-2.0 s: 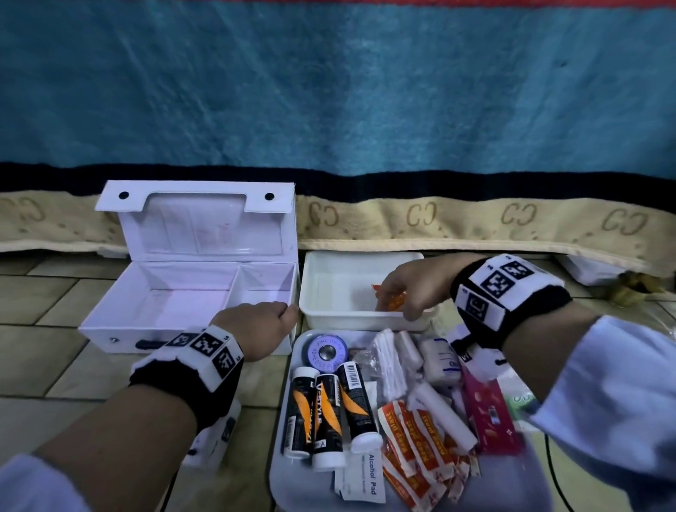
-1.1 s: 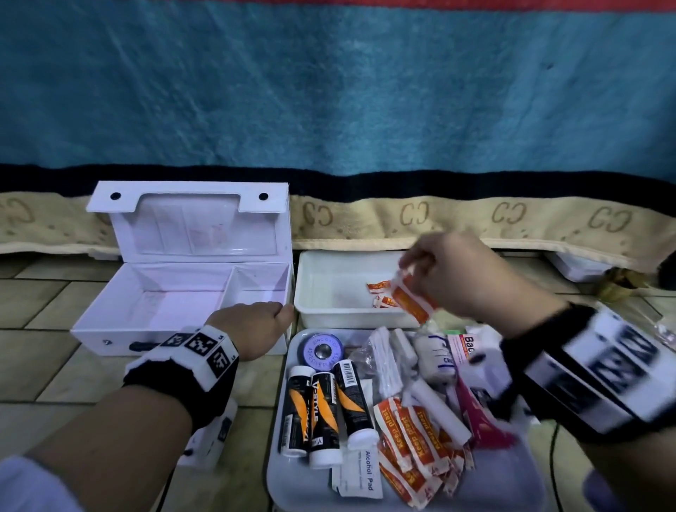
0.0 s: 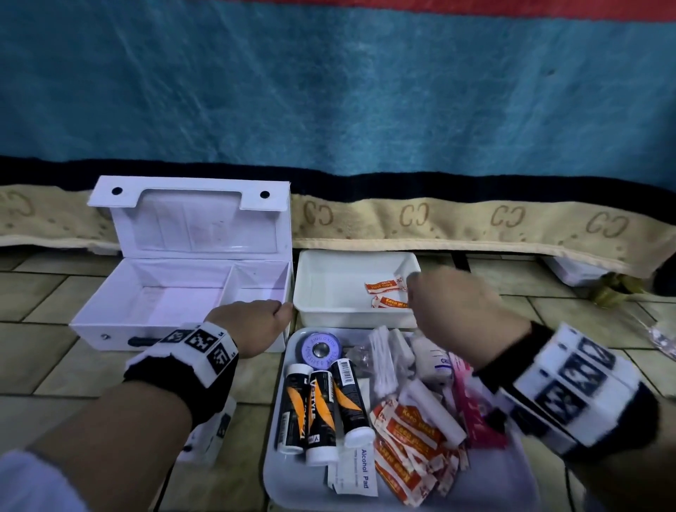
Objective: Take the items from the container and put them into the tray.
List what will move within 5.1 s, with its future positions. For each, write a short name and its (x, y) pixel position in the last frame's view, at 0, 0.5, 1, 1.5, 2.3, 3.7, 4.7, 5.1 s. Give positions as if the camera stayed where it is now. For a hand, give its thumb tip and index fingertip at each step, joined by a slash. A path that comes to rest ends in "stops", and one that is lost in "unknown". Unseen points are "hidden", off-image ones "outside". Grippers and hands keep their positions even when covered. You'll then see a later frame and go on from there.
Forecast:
orange adhesive bandage strip: (391, 302) (384, 303) (379, 304) (378, 295) (394, 417) (415, 427) hidden hidden
orange adhesive bandage strip: (384, 285) (384, 285) (384, 285) (384, 285) (384, 285) (399, 306) (412, 420) (412, 420)
left hand: (284, 308)/(277, 317) (283, 309)/(276, 320) (283, 309)/(277, 313) (283, 308)/(280, 305) (279, 311)/(281, 303) (284, 307)/(280, 308) (287, 304)/(280, 310) (293, 299)/(280, 287)

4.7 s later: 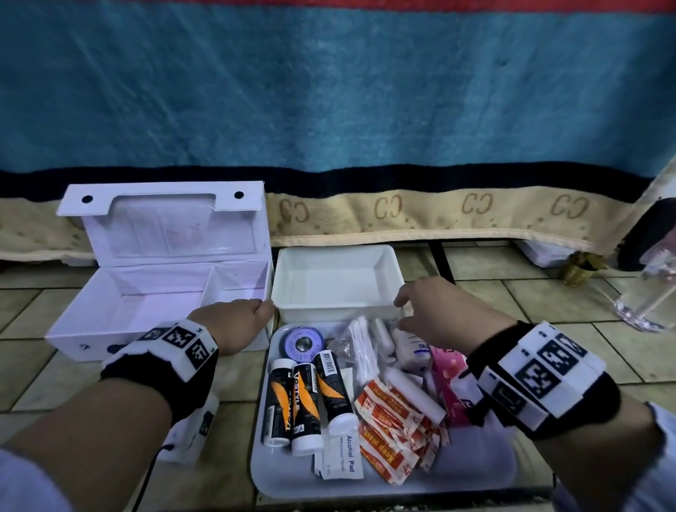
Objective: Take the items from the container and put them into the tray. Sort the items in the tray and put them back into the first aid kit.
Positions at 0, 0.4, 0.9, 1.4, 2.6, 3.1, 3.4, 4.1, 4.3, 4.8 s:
black and orange tube with barcode: (334, 392) (334, 392) (329, 403) (331, 385) (158, 285) (132, 318) (131, 320) (142, 321) (144, 321) (124, 316)
black and orange tube: (306, 408) (306, 408) (303, 411) (300, 392) (125, 330) (113, 334) (108, 332) (133, 336) (134, 335) (113, 328)
left hand: (268, 301)/(263, 308) (273, 296)/(261, 285) (322, 474)/(311, 357) (331, 445)/(309, 342) (114, 311)/(109, 317) (90, 335)/(93, 317) (95, 328)/(114, 281) (101, 338)/(119, 323) (103, 337)/(120, 321) (110, 334)/(119, 311)
right hand: (398, 318)/(396, 302) (381, 357)/(380, 337) (334, 403)/(303, 347) (336, 423)/(307, 358) (145, 259)/(147, 272) (121, 276)/(135, 305) (136, 302)/(119, 312) (148, 302)/(132, 298) (151, 300)/(135, 298) (129, 293)/(125, 273)

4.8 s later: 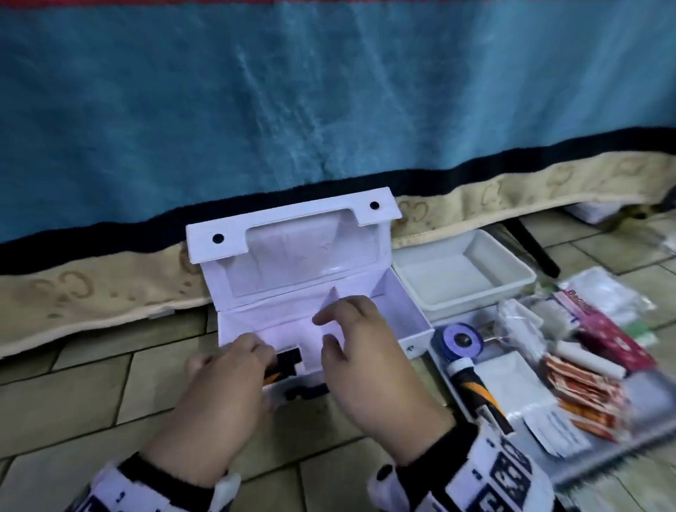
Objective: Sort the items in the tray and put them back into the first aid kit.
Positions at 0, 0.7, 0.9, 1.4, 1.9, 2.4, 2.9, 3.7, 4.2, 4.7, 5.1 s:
black and orange tube: (478, 396) (523, 396) (523, 396) (535, 388) (417, 368) (207, 353) (260, 344) (279, 356) stops
pink Bacidin box: (602, 329) (602, 329) (602, 329) (628, 320) (560, 290) (285, 319) (288, 327) (274, 331) (272, 335) (269, 334) (280, 332)
left hand: (299, 382)/(288, 355) (555, 444)/(498, 329) (555, 445)/(493, 330) (565, 426)/(500, 330) (462, 430)/(381, 324) (258, 389)/(198, 303) (298, 347)/(255, 307) (273, 414)/(255, 389) (261, 450)/(260, 391) (266, 359)/(260, 333) (349, 318)/(345, 314)
right hand: (331, 332)/(310, 312) (648, 322)/(645, 313) (611, 336)/(617, 329) (637, 336)/(639, 308) (577, 331)/(572, 302) (313, 319)/(296, 293) (309, 333)/(281, 316) (324, 326)/(284, 309) (319, 334)/(270, 313) (316, 331)/(266, 308) (448, 287)/(422, 261)

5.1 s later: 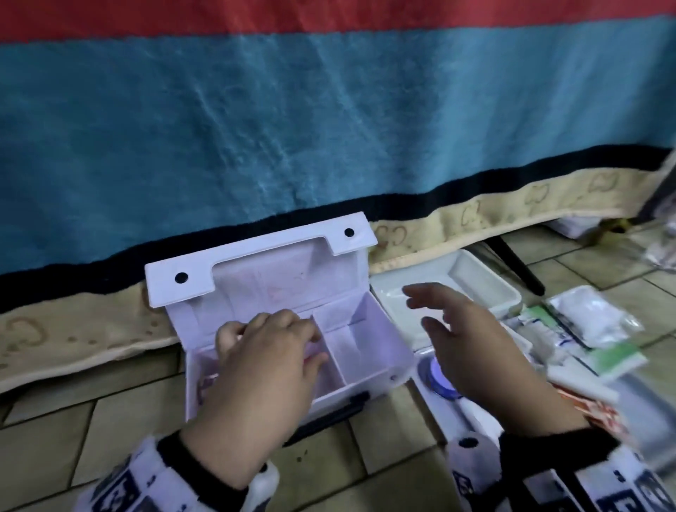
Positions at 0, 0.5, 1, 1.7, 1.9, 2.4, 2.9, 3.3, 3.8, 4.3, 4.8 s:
pink Bacidin box: (254, 372) (269, 369) stops
purple tape roll: (441, 377) (466, 375) (456, 358) (294, 326) (303, 364) (304, 391) stops
small scissors: (480, 361) (480, 361) (472, 355) (447, 321) (395, 325) (315, 352) (303, 382) (303, 389) (302, 387) hidden hidden
bag of cotton swabs: (508, 358) (508, 358) (508, 358) (508, 358) (508, 358) (508, 358) (508, 358) (508, 358) (508, 358) (508, 358) (517, 370)
left hand: (324, 356)/(321, 351) (460, 371)/(455, 342) (456, 363)/(444, 331) (328, 341)/(299, 313) (327, 377)/(301, 340) (281, 373)/(269, 339) (270, 402)/(261, 346) (266, 399)/(262, 351) (269, 400)/(261, 353) (410, 348)/(401, 309) (540, 395)/(527, 355)
right hand: (428, 316)/(400, 289) (509, 373)/(483, 350) (485, 354)/(463, 342) (456, 337)/(447, 328) (407, 340)/(394, 328) (315, 356)/(306, 348) (295, 388)/(287, 365) (291, 393)/(279, 373) (294, 391)/(283, 363) (531, 320)/(528, 311) (602, 402)/(596, 379)

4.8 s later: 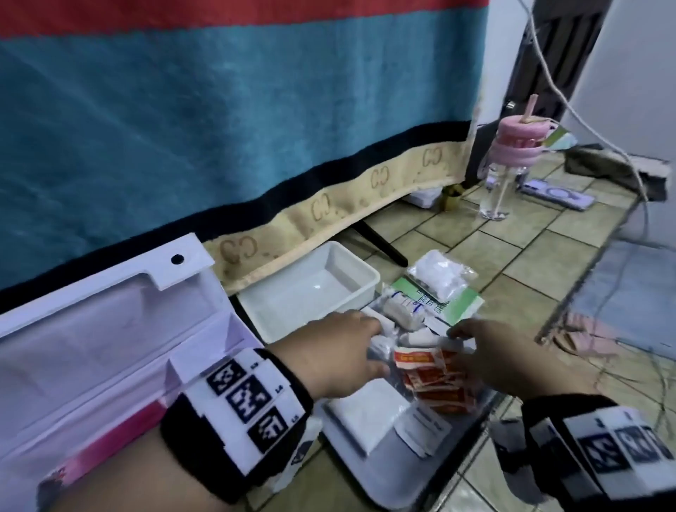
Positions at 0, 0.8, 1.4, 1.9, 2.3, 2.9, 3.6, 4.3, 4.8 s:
blister pack of white oblong pills: hidden (383, 336) (411, 335) (417, 329) (443, 282) (306, 327) (286, 337) (298, 341) (299, 342)
green and white packet: (441, 302) (441, 302) (441, 302) (441, 302) (441, 302) (441, 302) (441, 302) (422, 290) (441, 300)
clear bag of white cotton: (440, 274) (440, 274) (440, 274) (440, 274) (440, 274) (440, 274) (440, 274) (433, 268) (409, 285)
bag of cotton swabs: (380, 346) (333, 347) (331, 338) (331, 338) (331, 338) (331, 338) (342, 339) (352, 339) (352, 339)
white gauze roll: (426, 340) (414, 364) (403, 355) (409, 357) stops
left hand: (391, 367)/(382, 330) (383, 455)/(430, 367) (374, 429)/(410, 362) (377, 427)/(402, 367) (358, 323)/(355, 315) (305, 305)/(295, 301) (289, 319)/(283, 318) (299, 324)/(295, 324) (301, 324)/(297, 323)
right hand: (447, 351)/(444, 331) (426, 324)/(439, 331) (413, 323)/(437, 332) (431, 331)/(439, 330) (458, 288)/(473, 282) (412, 343)/(415, 340) (368, 368)/(344, 364) (447, 304)/(428, 296) (458, 281)/(444, 280)

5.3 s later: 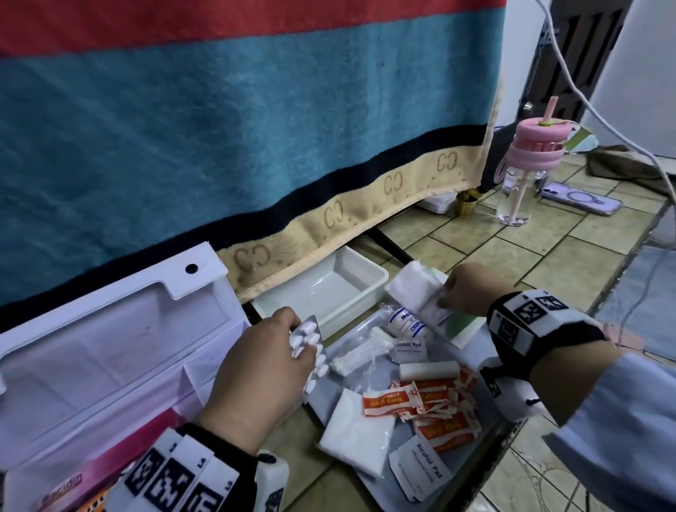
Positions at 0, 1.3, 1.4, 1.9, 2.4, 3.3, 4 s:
blister pack of white oblong pills: (308, 352) outside outside outside outside (23, 453) (48, 463)
silver blister pack of small pills: hidden (81, 405) (72, 428) (70, 452) (65, 448) hidden hidden
green and white packet: (452, 314) (419, 315) stops
left hand: (311, 333)/(305, 334) outside outside outside outside outside outside/(54, 484)
right hand: (441, 302)/(452, 298) (129, 369)/(114, 382) (110, 387)/(98, 401) (100, 400)/(99, 399) (87, 394)/(74, 411) (79, 393)/(80, 407) (106, 405)/(99, 414)

